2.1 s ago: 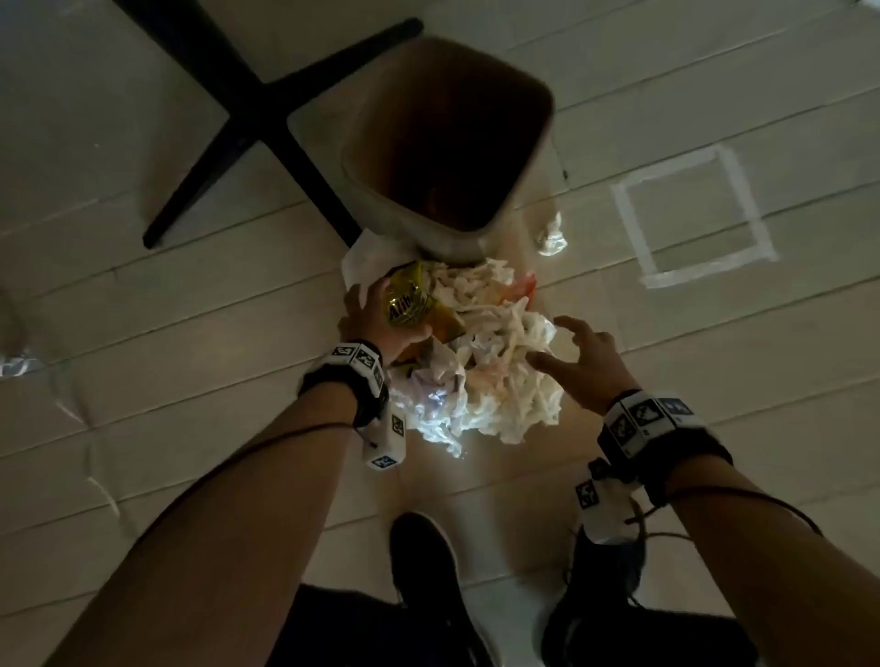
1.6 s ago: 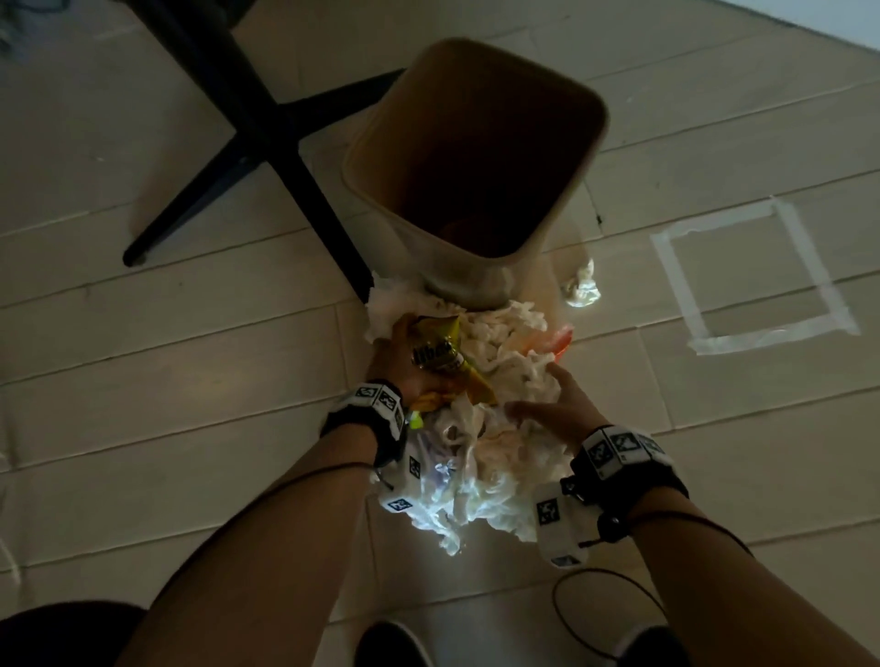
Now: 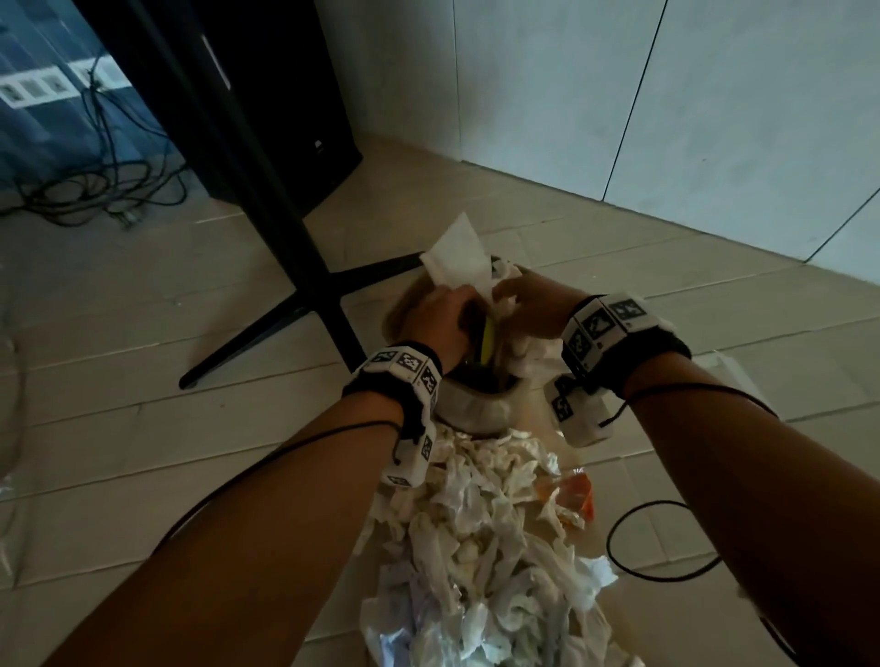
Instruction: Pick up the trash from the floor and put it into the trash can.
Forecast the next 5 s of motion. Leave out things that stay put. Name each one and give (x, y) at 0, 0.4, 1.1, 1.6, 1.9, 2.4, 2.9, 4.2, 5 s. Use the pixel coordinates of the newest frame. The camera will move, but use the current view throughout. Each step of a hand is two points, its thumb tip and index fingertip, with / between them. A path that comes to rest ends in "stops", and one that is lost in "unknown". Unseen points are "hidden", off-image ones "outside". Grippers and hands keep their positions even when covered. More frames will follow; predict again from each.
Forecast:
yellow snack wrapper with white paper: (477, 309) (486, 351) (486, 351) (486, 351) (486, 351) hidden hidden hidden hidden
bunch of crumpled cream tissues: (484, 472) (484, 472) (492, 467) (503, 475) (516, 466) (531, 327) (490, 295) (477, 338) (477, 338)
left hand: (465, 323)/(479, 306) (476, 309)/(501, 295) (487, 465)/(439, 415) (500, 514)/(506, 454) (507, 479)/(512, 437) (527, 360)/(524, 313) (488, 329)/(494, 293) (537, 522)/(550, 484) (564, 596)/(584, 563)
right hand: (499, 322)/(491, 303) (586, 284)/(562, 274) (543, 439)/(549, 418) (505, 486)/(505, 475) (515, 480)/(514, 475) (528, 355)/(520, 337) (494, 321)/(500, 310) (596, 598)/(639, 603) (581, 565)/(577, 566)

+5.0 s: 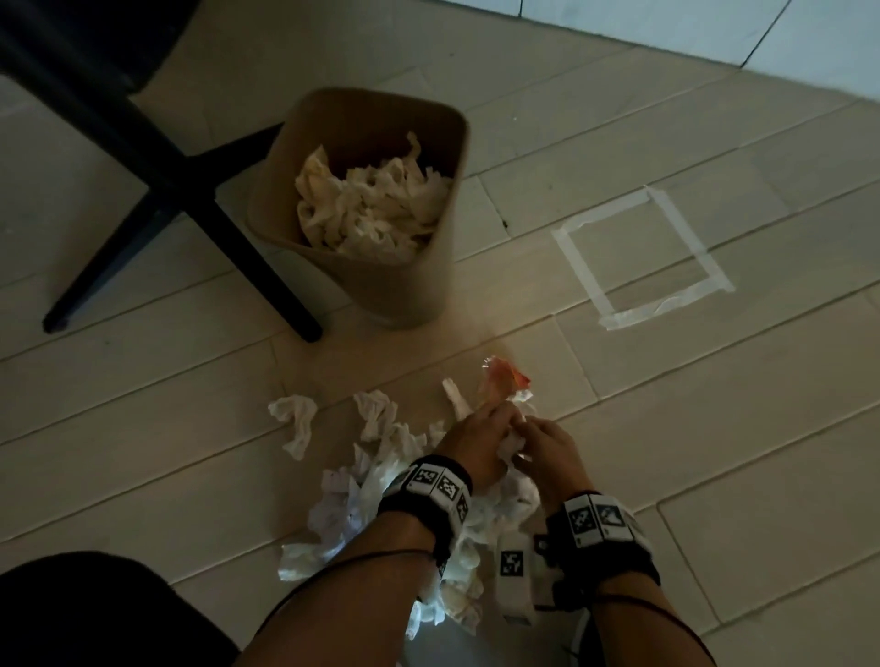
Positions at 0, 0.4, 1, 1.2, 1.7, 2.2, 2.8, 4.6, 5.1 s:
small bunch of white tissues: (509, 447) (493, 279) (362, 180) (346, 182) (367, 207) (367, 207) (367, 207) hidden hidden
orange wrapper with tissues: (505, 380) (505, 380) (505, 380) (505, 380) (505, 380) (506, 388) (481, 442) (373, 193) (374, 201)
left hand: (501, 454)/(518, 421) (519, 283)/(499, 227) (395, 213)/(372, 149) (368, 232)/(368, 213) (493, 288)/(500, 284) (482, 444)/(517, 400) (461, 504)/(498, 428) (370, 237)/(365, 181) (284, 384)/(260, 355)
right hand: (514, 424)/(511, 425) (487, 205)/(477, 219) (365, 173)/(374, 178) (367, 219)/(380, 204) (511, 204)/(491, 188) (466, 514)/(504, 444) (462, 486)/(499, 422) (374, 221)/(349, 148) (304, 380)/(285, 358)

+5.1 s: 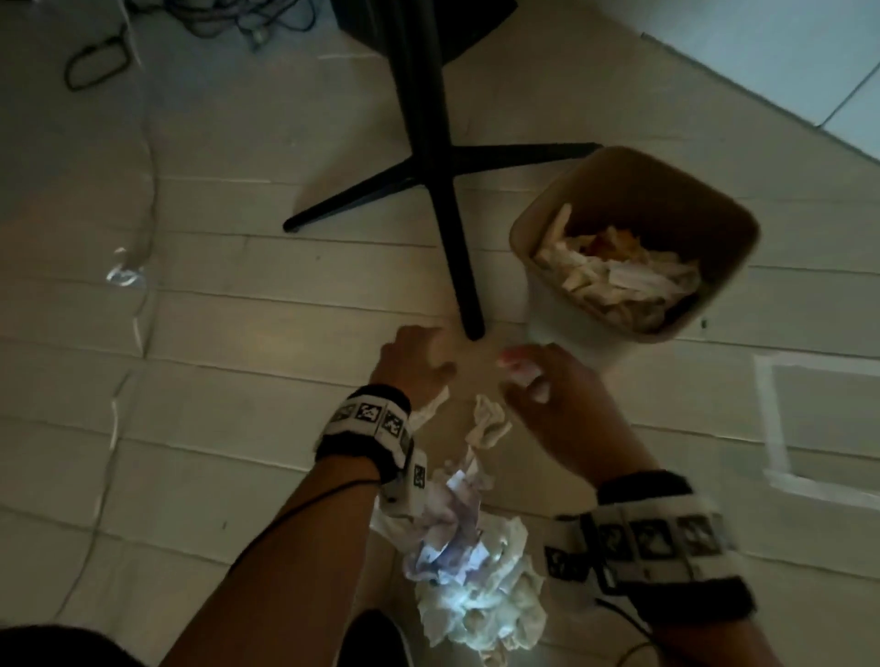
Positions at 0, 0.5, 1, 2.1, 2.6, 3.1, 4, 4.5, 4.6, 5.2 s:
bunch of lilac paper and white tissues: (465, 557) (465, 557) (475, 554) (692, 124) (622, 247) (610, 254) (621, 278) stops
tissue scraps with clear plastic: hidden hidden hidden (477, 579) (477, 579) (477, 579) (450, 578) (467, 568) (480, 542) (674, 192)
left hand: (454, 368)/(442, 332) (394, 461)/(412, 452) (488, 567)/(429, 478) (693, 177)/(669, 109) unknown
right hand: (505, 386)/(496, 358) (486, 472)/(482, 447) (484, 513)/(484, 494) (763, 43)/(689, 88) (647, 229)/(635, 236) (595, 301)/(606, 236) (467, 626)/(456, 539) (478, 581)/(475, 561) (481, 553)/(481, 544) (676, 201)/(674, 187)

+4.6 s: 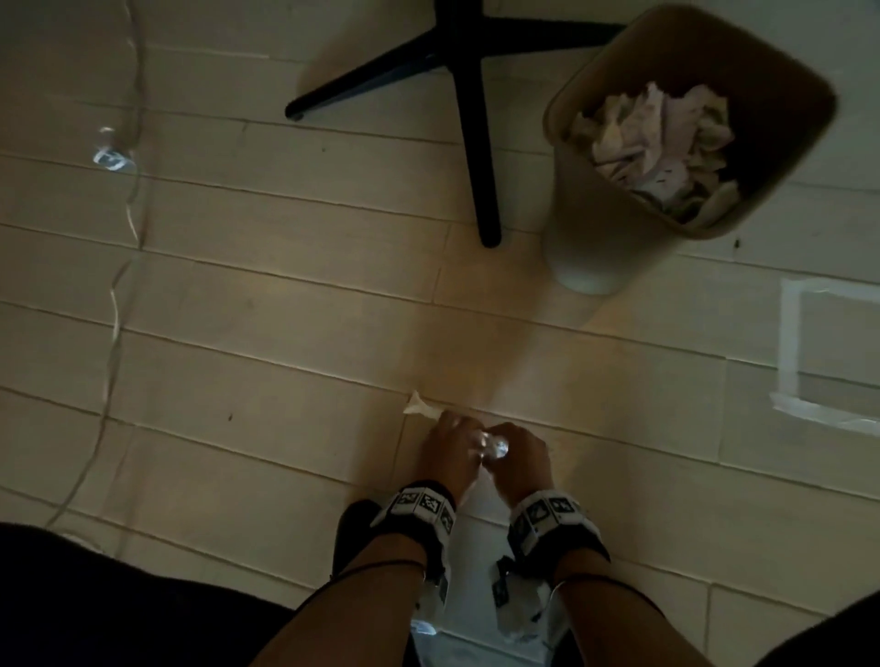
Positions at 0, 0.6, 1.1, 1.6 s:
tissue scraps with clear plastic: (481, 440) (775, 5) (675, 113) (690, 97)
left hand: (473, 450)/(481, 432) (739, 56)/outside (663, 180)/(650, 157) (664, 128)/(664, 122)
right hand: (481, 452)/(481, 444) (772, 24)/(770, 12) (672, 177)/(672, 152) (749, 161)/(814, 102)

